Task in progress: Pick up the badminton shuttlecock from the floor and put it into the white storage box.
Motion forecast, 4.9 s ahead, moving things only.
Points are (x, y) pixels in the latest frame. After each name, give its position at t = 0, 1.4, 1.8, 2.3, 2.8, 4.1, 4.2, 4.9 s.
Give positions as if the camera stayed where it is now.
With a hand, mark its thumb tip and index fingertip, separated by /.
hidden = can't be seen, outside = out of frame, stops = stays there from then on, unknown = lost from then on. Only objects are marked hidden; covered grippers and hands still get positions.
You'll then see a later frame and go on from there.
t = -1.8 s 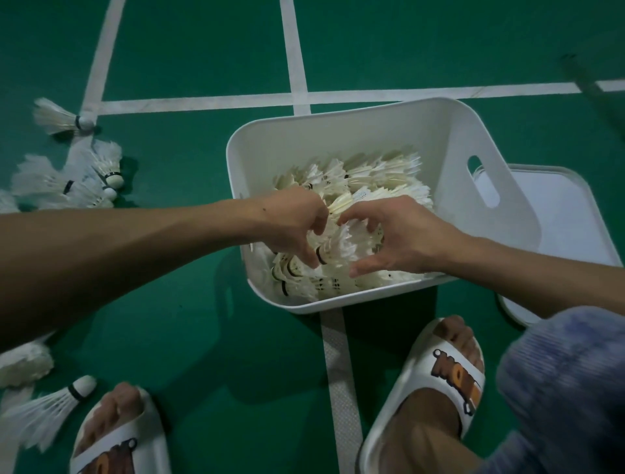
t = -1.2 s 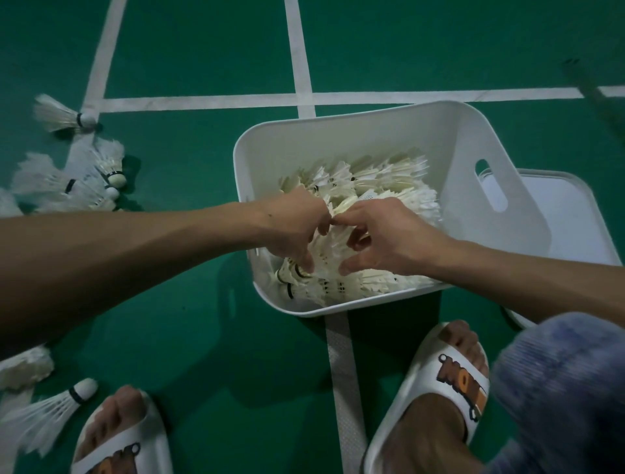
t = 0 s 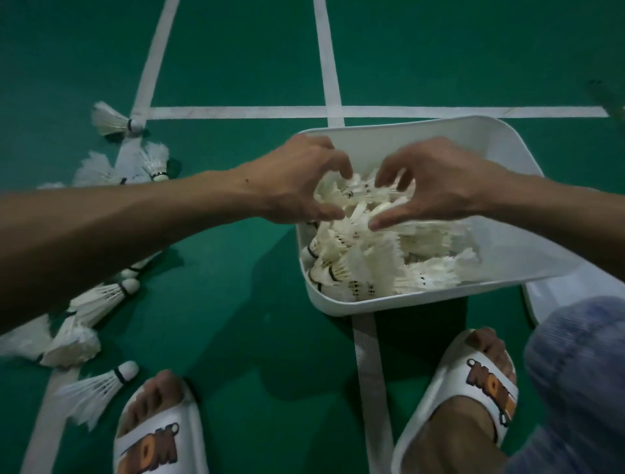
white feather shuttlecock: (140, 265) (123, 252) (149, 244) (165, 226) (208, 116) (429, 246) (420, 246) (397, 248)
white feather shuttlecock: (103, 300) (103, 300) (111, 290) (110, 291) (154, 196) (385, 212) stops
white feather shuttlecock: hidden (106, 244) (110, 245) (112, 242) (136, 141) (395, 153) stops
white feather shuttlecock: hidden hidden hidden (41, 321) (124, 222) (346, 222) stops
left hand: (348, 214)/(352, 176) (116, 287)/(111, 226) (121, 302)/(131, 229) (122, 299)/(135, 241) (164, 194)/(161, 130) (405, 219)/(412, 153) stops
right hand: (366, 230)/(371, 190) (148, 264)/(131, 235) (171, 247)/(169, 231) (187, 235)/(183, 215) (233, 139)/(235, 106) (419, 264)/(413, 229) (405, 266)/(402, 230) (395, 267)/(388, 235)

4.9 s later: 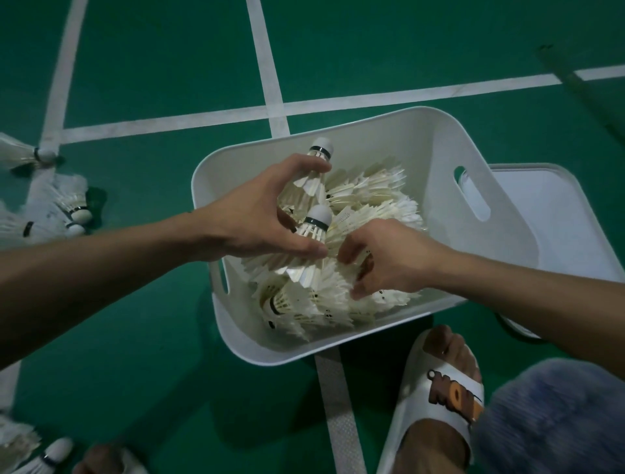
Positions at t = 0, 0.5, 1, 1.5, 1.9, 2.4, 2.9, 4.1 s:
white feather shuttlecock: (310, 244) (340, 230) (363, 224) (419, 207) (411, 250) (375, 271) (359, 277) hidden
white feather shuttlecock: (311, 173) (332, 153) (351, 148) (340, 164) (349, 172) (347, 178) (344, 180) (421, 204)
white feather shuttlecock: (269, 264) (299, 241) (329, 219) (328, 223) (330, 233) (327, 240) (324, 242) (340, 249)
left hand: (330, 253)/(338, 166) (361, 239)/(358, 146) (351, 248)/(370, 144) (337, 247)/(364, 157) (341, 259)/(370, 173) (335, 266)/(367, 183) (329, 267)/(364, 185) (347, 278)/(385, 226)
right hand: (344, 293)/(335, 254) (342, 219)/(336, 218) (359, 214)/(361, 206) (394, 210)/(402, 196) (406, 267)/(407, 240) (361, 296)/(356, 252) (357, 300)/(349, 255) (417, 235)/(415, 194)

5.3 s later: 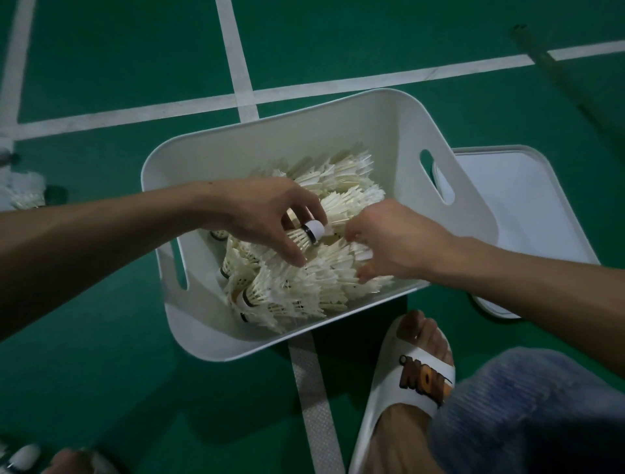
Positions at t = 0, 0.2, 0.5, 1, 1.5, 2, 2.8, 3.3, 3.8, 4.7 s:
white feather shuttlecock: (301, 237) (302, 234) (314, 215) (393, 208) (395, 226) (400, 238) (367, 251) hidden hidden hidden
left hand: (312, 264)/(330, 228) (311, 259)/(332, 224) (330, 231)/(331, 201) (388, 243)/(366, 190) (365, 272)/(367, 222) (362, 270)/(367, 226) (316, 288)/(335, 233) (302, 268)/(317, 220) (15, 301)/(9, 242) outside
right hand: (348, 277)/(341, 234) (354, 280)/(338, 221) (373, 251)/(356, 213) (397, 235)/(389, 197) (397, 243)/(386, 208) (412, 246)/(388, 217) (374, 265)/(364, 234) (356, 228)/(366, 189) (3, 287)/(8, 225) outside

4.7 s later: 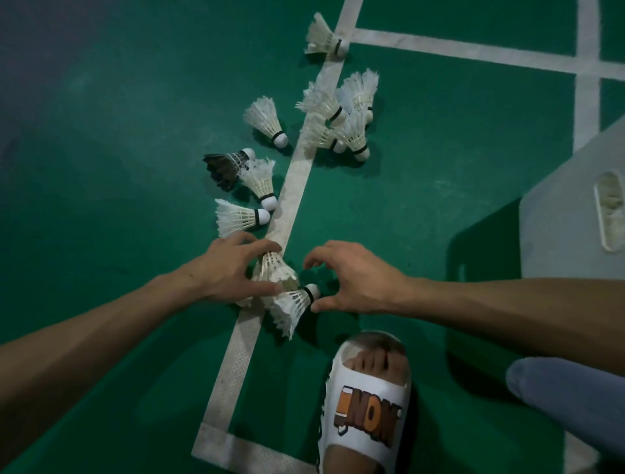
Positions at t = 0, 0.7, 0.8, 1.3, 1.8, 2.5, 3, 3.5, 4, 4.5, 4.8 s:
white feather shuttlecock: (293, 307) (307, 314) (312, 309) (357, 235) (493, 166) outside outside outside outside outside outside
white feather shuttlecock: (274, 270) (289, 254) (289, 245) (294, 245) (410, 159) outside outside outside outside stops
white feather shuttlecock: (248, 298) (264, 291) (269, 282) (270, 280) (430, 205) outside outside outside outside stops
left hand: (288, 289)/(284, 249) (292, 274)/(295, 233) (291, 264)/(293, 223) (289, 260)/(308, 231) (425, 165)/(422, 156) outside outside outside outside outside outside
right hand: (305, 307)/(303, 265) (316, 314)/(308, 282) (320, 310)/(312, 282) (363, 253)/(349, 198) (481, 191)/(513, 140) outside outside outside outside outside outside

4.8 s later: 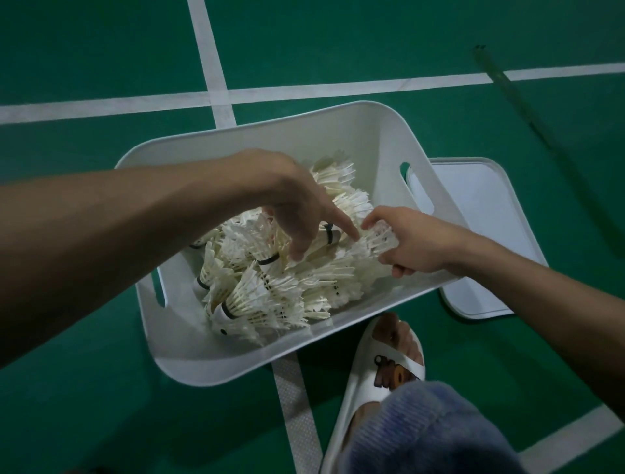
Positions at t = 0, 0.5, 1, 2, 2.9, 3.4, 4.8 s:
white feather shuttlecock: (321, 237) (323, 238) (322, 239) (291, 182) (239, 147) (237, 157) (159, 143)
white feather shuttlecock: (262, 242) (262, 244) (259, 242) (248, 230) (231, 211) (228, 213) (189, 196)
left hand: (297, 255)/(360, 231) (302, 256)/(366, 227) (299, 260)/(358, 222) (283, 220)/(311, 159) (241, 197)/(242, 118) (231, 235)/(236, 120) (158, 159)/(154, 117)
right hand: (378, 255)/(361, 224) (379, 254)/(361, 223) (375, 266)/(358, 230) (385, 260)/(363, 227) (240, 193)/(256, 144) (226, 175)/(255, 158) (196, 211)/(216, 164)

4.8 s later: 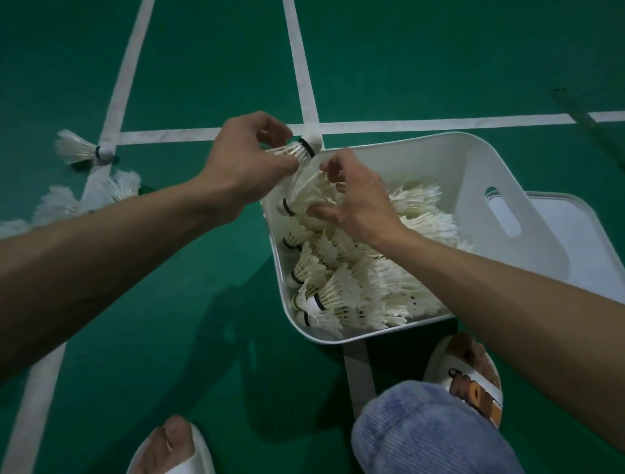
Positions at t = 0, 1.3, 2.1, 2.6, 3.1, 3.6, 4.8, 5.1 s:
white feather shuttlecock: (293, 154) (367, 168) (390, 171) (373, 195) (342, 195) (308, 205) (308, 205) hidden
white feather shuttlecock: (304, 197) (321, 212) (311, 202) (306, 204) (297, 213) (294, 214) hidden hidden
left hand: (291, 166)/(292, 135) (342, 165)/(335, 184) (327, 202)/(320, 169) (311, 209)/(316, 177) (293, 211)/(292, 194) (294, 218)/(289, 200) (301, 200)/(294, 151) (198, 203)/(186, 148)
right hand: (303, 212)/(325, 175) (361, 166)/(374, 160) (388, 150)/(397, 152) (355, 184)/(365, 175) (331, 203)/(329, 181) (317, 220)/(330, 165) (317, 211)/(321, 171) (241, 199)/(239, 156)

